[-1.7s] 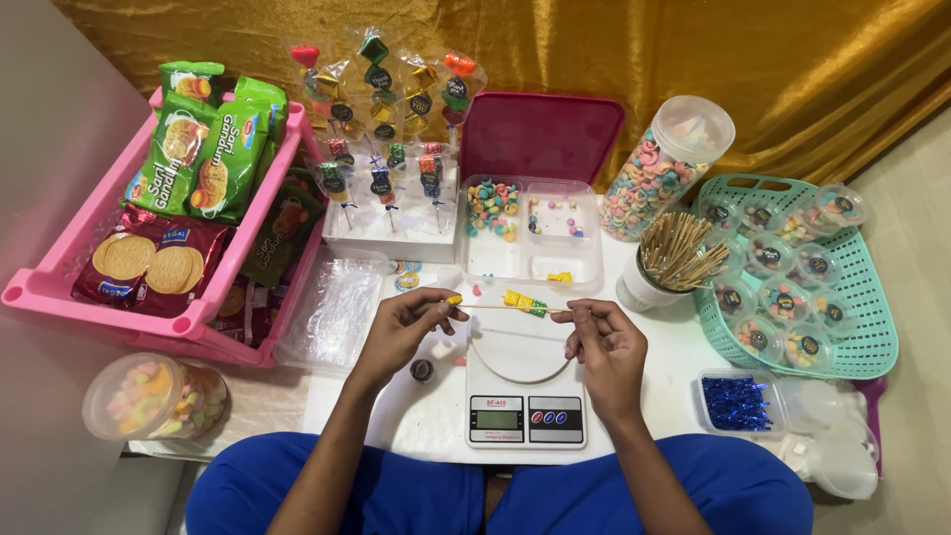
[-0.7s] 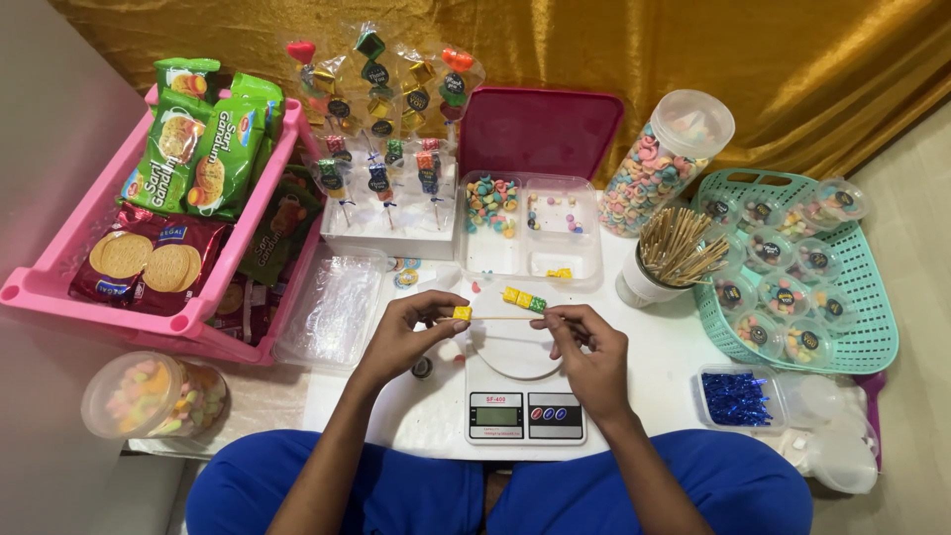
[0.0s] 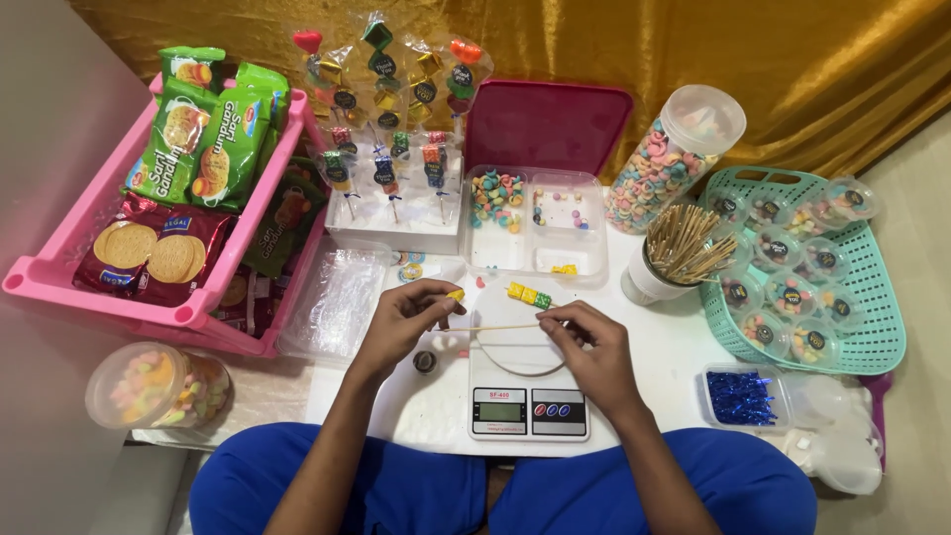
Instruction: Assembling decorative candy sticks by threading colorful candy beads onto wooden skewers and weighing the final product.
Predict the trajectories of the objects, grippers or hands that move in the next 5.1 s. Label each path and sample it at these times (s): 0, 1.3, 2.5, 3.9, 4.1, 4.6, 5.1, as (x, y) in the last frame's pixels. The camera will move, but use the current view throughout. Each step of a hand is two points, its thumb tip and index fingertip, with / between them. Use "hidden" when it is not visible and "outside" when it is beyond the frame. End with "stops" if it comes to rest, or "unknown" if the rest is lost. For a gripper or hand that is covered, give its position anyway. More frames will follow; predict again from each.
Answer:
wooden skewer: (490, 328) (518, 311) (510, 315) (509, 326) stops
yellow wrapped candy cube: (456, 296) (465, 308) (472, 311) (484, 321) (484, 319) stops
left hand: (453, 305)/(461, 291) (461, 311)/(469, 309) (473, 324)/(476, 306) (482, 334)/(489, 319) (481, 332)/(490, 314) (483, 336)/(497, 315) (489, 333)/(498, 309)
right hand: (543, 324)/(537, 319) (574, 301)/(568, 305) (552, 310)/(550, 310) (534, 330)/(534, 327) stops

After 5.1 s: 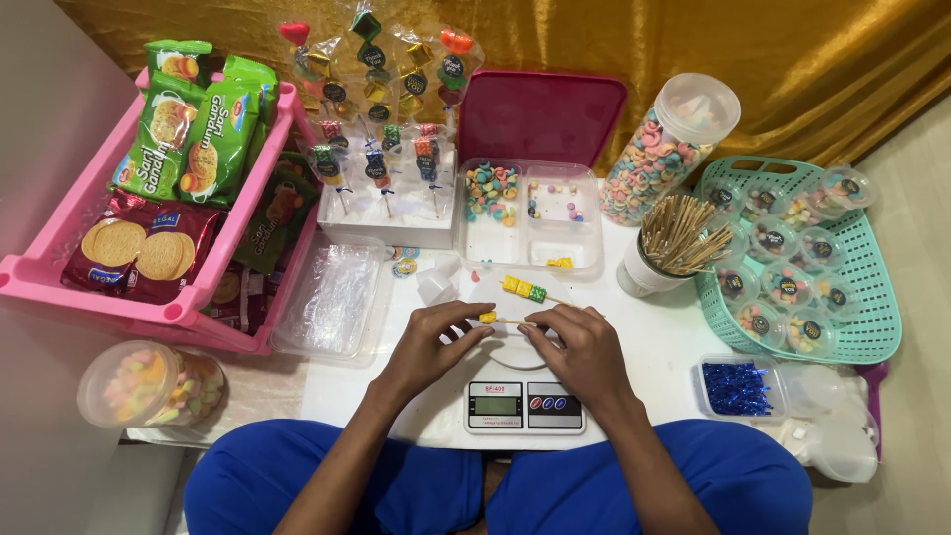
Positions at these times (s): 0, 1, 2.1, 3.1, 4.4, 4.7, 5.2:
wooden skewer: (508, 322) (508, 323) (510, 317) (517, 326) (629, 274) (631, 276) (560, 303)
yellow wrapped candy cube: (487, 317) (488, 321) (494, 316) (506, 323) (622, 271) (621, 273) (551, 300)
yellow wrapped candy cube: (553, 263) (553, 263) (553, 263) (553, 263) hidden hidden (485, 292)
left hand: (486, 333)/(495, 308) (487, 327)/(485, 302) (488, 327)/(485, 306) (499, 335)/(496, 313) (549, 255)/(554, 251) (555, 252)/(556, 250) (486, 303)/(486, 288)
right hand: (526, 328)/(527, 323) (525, 327)/(526, 323) (524, 322)/(527, 317) (509, 336)/(509, 313) (614, 286)/(628, 264) (613, 286)/(629, 265) (553, 317)/(557, 293)

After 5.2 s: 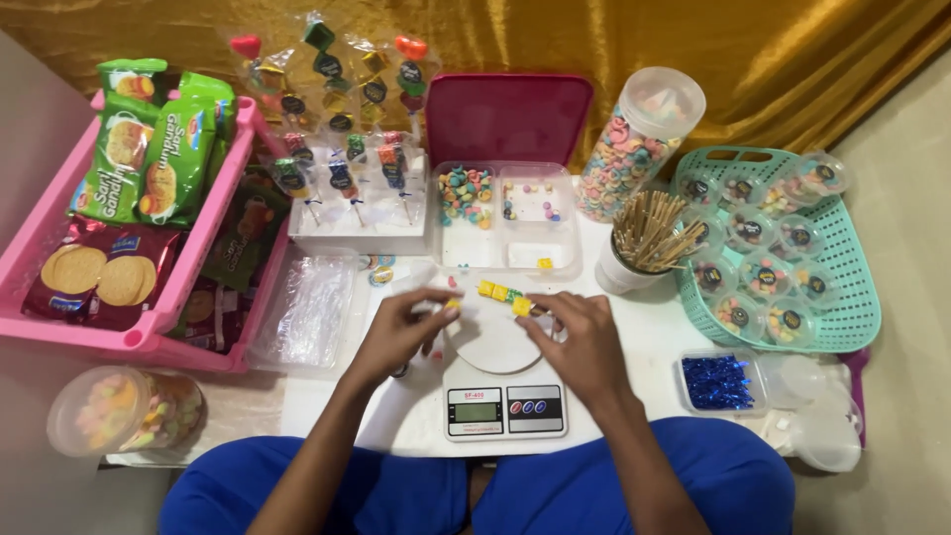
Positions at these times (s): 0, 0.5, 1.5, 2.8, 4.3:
wooden skewer: (530, 309) (493, 337) (495, 339) (577, 295) (564, 302)
yellow wrapped candy cube: (522, 306) (486, 336) (483, 339) (564, 290) (549, 296)
yellow wrapped candy cube: (452, 303) (437, 333) (456, 337) (546, 284) (533, 290)
yellow wrapped candy cube: (545, 263) (545, 263) (545, 263) (545, 263) (464, 283)
left hand: (457, 313)/(457, 298) (444, 343)/(444, 326) (455, 351)/(460, 324) (439, 312)/(443, 299) (468, 295)/(469, 273)
right hand: (525, 323)/(526, 299) (490, 349)/(489, 325) (487, 353)/(485, 330) (559, 307)/(566, 282) (547, 314)/(550, 289)

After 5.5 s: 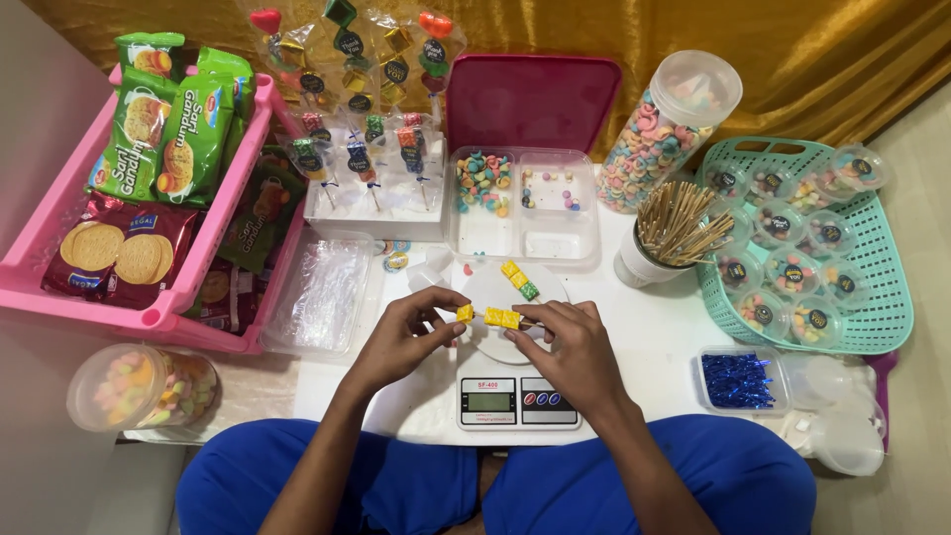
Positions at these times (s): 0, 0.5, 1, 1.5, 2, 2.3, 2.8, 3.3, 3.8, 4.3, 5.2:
yellow wrapped candy cube: (495, 317) (489, 324) (490, 323) (495, 323) (501, 313) (506, 310) stops
yellow wrapped candy cube: (465, 314) (473, 322) (475, 320) (478, 319) (486, 309) (494, 302) (495, 301) stops
left hand: (462, 330)/(466, 304) (468, 337)/(474, 310) (469, 333)/(475, 311) (472, 334)/(477, 309) (482, 320)/(487, 302) (487, 311)/(493, 294) (486, 312)/(494, 286) (474, 310)/(479, 294) (418, 336)/(416, 322) (390, 331)/(390, 319) (314, 283)/(303, 275)
right hand: (514, 336)/(512, 308) (512, 343)/(508, 320) (510, 342)/(509, 315) (510, 343)/(508, 312) (514, 330)/(516, 303) (515, 325)/(521, 303) (517, 324)/(525, 305) (521, 324)/(528, 303) (533, 330)/(539, 313) (562, 335)/(566, 322) (564, 333)/(569, 315)

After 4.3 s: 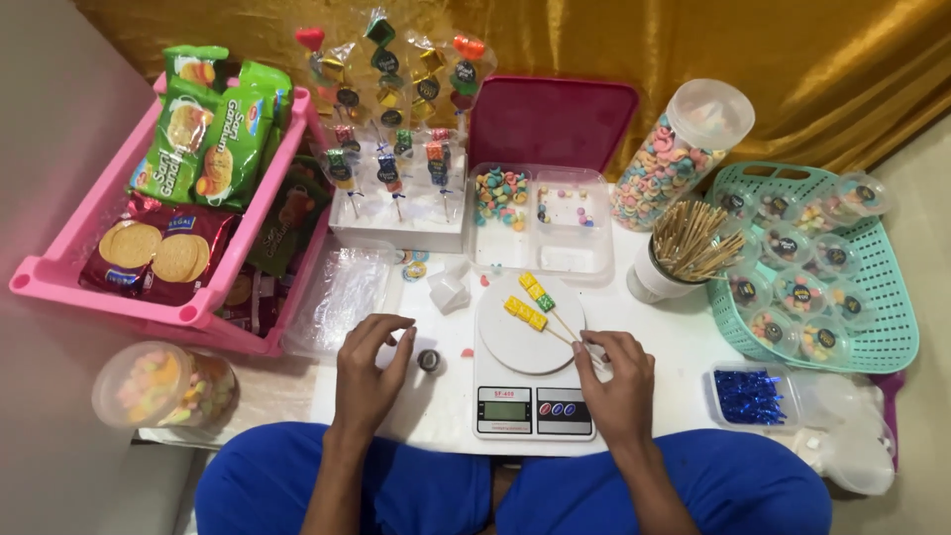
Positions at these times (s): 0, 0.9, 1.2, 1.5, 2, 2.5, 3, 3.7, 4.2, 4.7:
yellow and green candy skewer: (545, 302) (545, 302) (545, 302) (545, 302) (549, 299) (549, 300) (512, 324) (513, 324) (502, 322) (484, 321)
clear plastic sleeve: hidden (320, 262) (300, 244) (316, 240) (359, 260) (385, 275) (419, 289) (439, 299) (488, 318) (484, 317)
left hand: (411, 334)/(412, 322) (335, 284)/(325, 276) (306, 265)/(313, 263) (336, 276)/(323, 256) (380, 279)/(369, 267) (389, 278)/(385, 294) (422, 290)/(416, 307) (440, 302)/(435, 304) (475, 325)/(457, 306) (495, 338)/(496, 337)
right hand: (576, 347)/(580, 335) (577, 345)/(583, 328) (577, 347)/(581, 332) (579, 346)/(581, 331) (593, 342)/(591, 335) (604, 337)/(599, 334) (574, 357)/(569, 351) (577, 356)/(572, 349) (561, 361)/(556, 353) (535, 373)/(536, 362)

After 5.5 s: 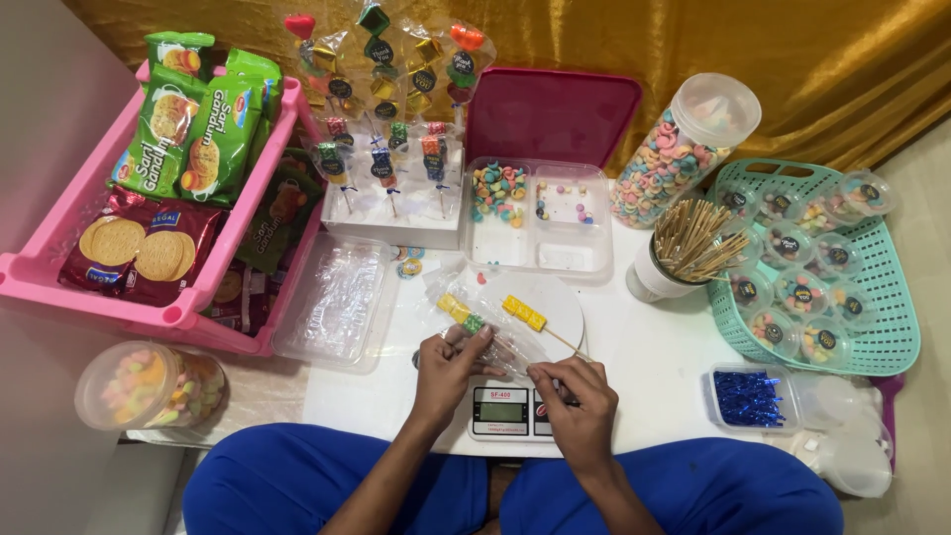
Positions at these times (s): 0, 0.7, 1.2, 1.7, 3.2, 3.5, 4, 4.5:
yellow and green candy skewer: (473, 322) (479, 325) (469, 322) (500, 338) (508, 344) stops
clear plastic sleeve: (478, 321) (483, 320) (487, 329) (515, 344) (524, 349) stops
clear plastic sleeve: hidden hidden hidden hidden (350, 284) (339, 287) (363, 301) (370, 309)
left hand: (487, 334)/(496, 345) (486, 338)/(492, 334) (489, 337)/(500, 339) (501, 351)/(503, 350) (353, 314)/(322, 288) (341, 308)/(328, 297) (363, 290)/(364, 291) (367, 290)/(367, 290)
right hand: (532, 377)/(532, 369) (542, 374)/(546, 368) (548, 374)/(562, 341) (550, 373)/(544, 369) (581, 356)/(585, 350) (583, 355)/(583, 352) (581, 352)/(585, 343) (537, 329)/(546, 311)

